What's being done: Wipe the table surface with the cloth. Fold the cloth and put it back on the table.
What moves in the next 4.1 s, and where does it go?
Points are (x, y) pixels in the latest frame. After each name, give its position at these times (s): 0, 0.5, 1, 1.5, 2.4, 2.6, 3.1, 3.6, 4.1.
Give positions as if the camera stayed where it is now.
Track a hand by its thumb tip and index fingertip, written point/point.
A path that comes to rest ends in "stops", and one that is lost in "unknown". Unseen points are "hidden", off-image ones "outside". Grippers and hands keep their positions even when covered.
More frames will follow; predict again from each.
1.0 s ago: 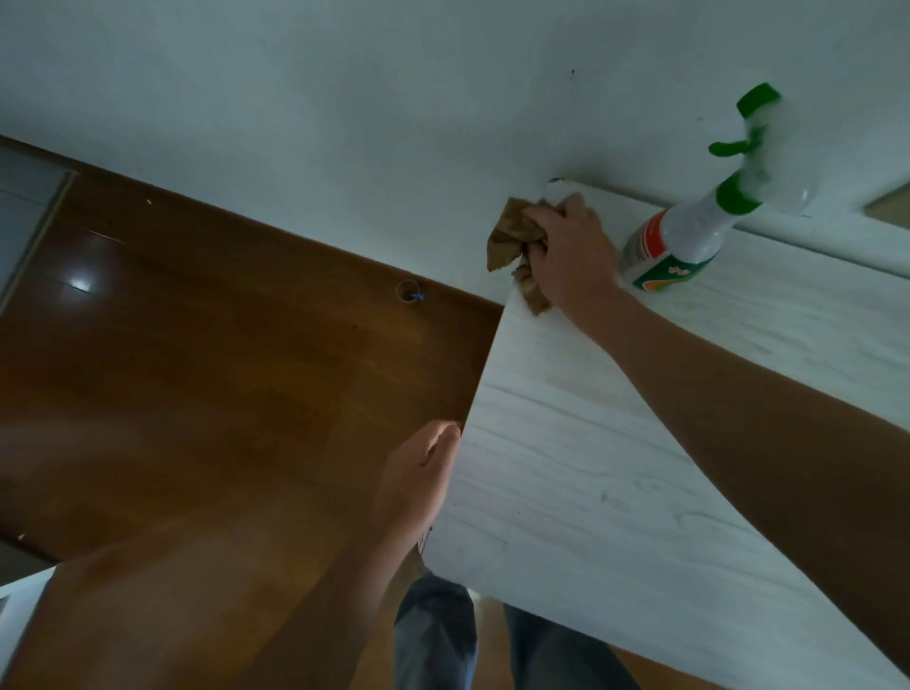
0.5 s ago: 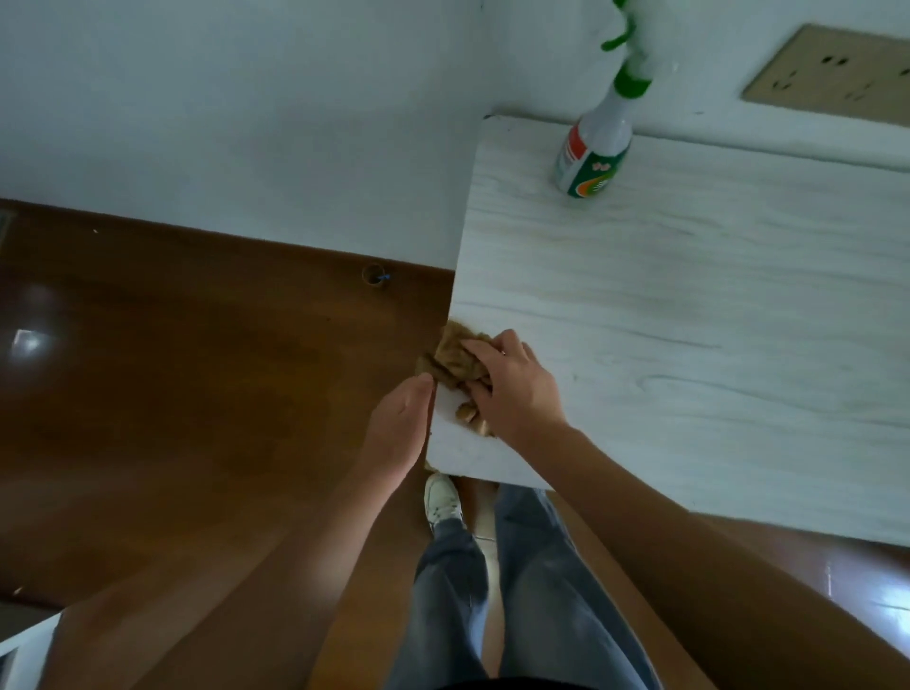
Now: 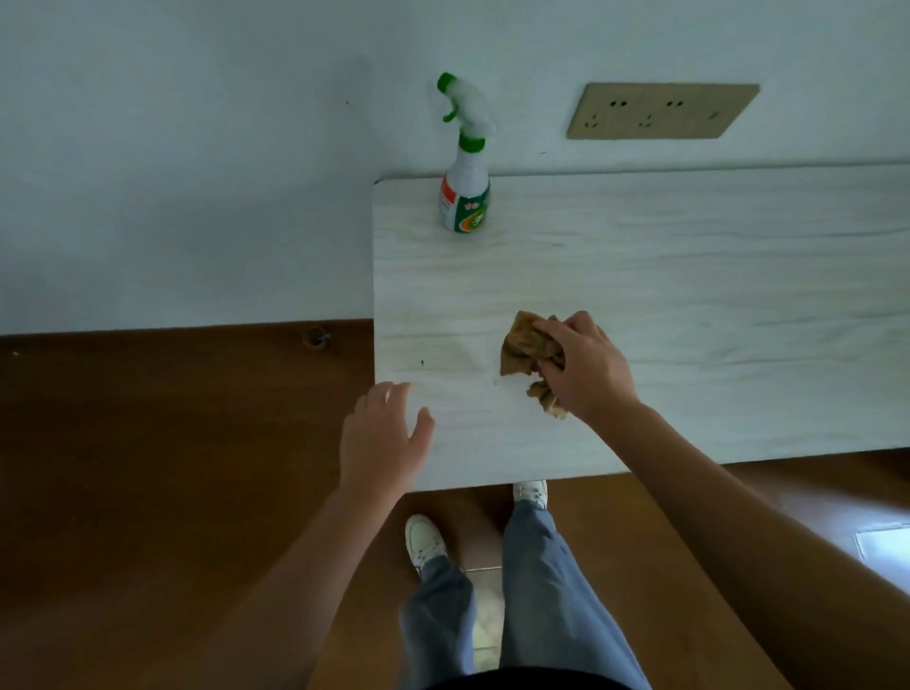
brown cloth: (530, 354) (538, 359) (551, 365) (576, 307) (565, 272) (572, 266) (579, 281) (583, 259) (567, 265)
left hand: (424, 405)/(408, 383) (491, 358)/(474, 347) (528, 345)/(523, 324) (541, 288)/(530, 284) (532, 279)/(528, 270) (531, 261)/(531, 259) (549, 269)/(537, 262) (556, 254)/(556, 246) (546, 261)/(531, 266)
right hand: (546, 360)/(540, 321) (569, 349)/(571, 337) (580, 347)/(578, 345) (600, 294)/(602, 289) (599, 279)/(607, 265) (612, 255)/(615, 249) (602, 279)/(605, 273) (596, 238)/(606, 244) (574, 258)/(595, 256)

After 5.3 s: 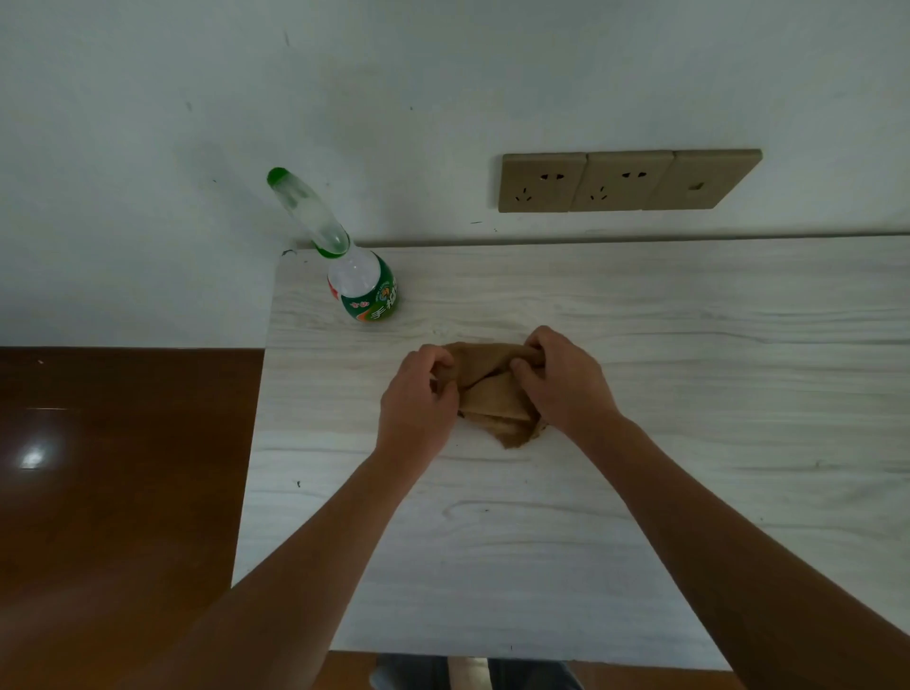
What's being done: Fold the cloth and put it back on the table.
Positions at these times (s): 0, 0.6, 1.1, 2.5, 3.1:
brown cloth: (493, 388) (502, 402) (331, 413) (293, 369) (298, 370)
left hand: (448, 384)/(452, 363) (460, 412)/(463, 388) (293, 426)/(285, 405) (247, 396)/(254, 360) (222, 434)/(229, 426)
right hand: (517, 359)/(527, 359) (524, 397)/(534, 377) (357, 398)/(358, 368) (321, 385)/(342, 363) (321, 281)/(368, 243)

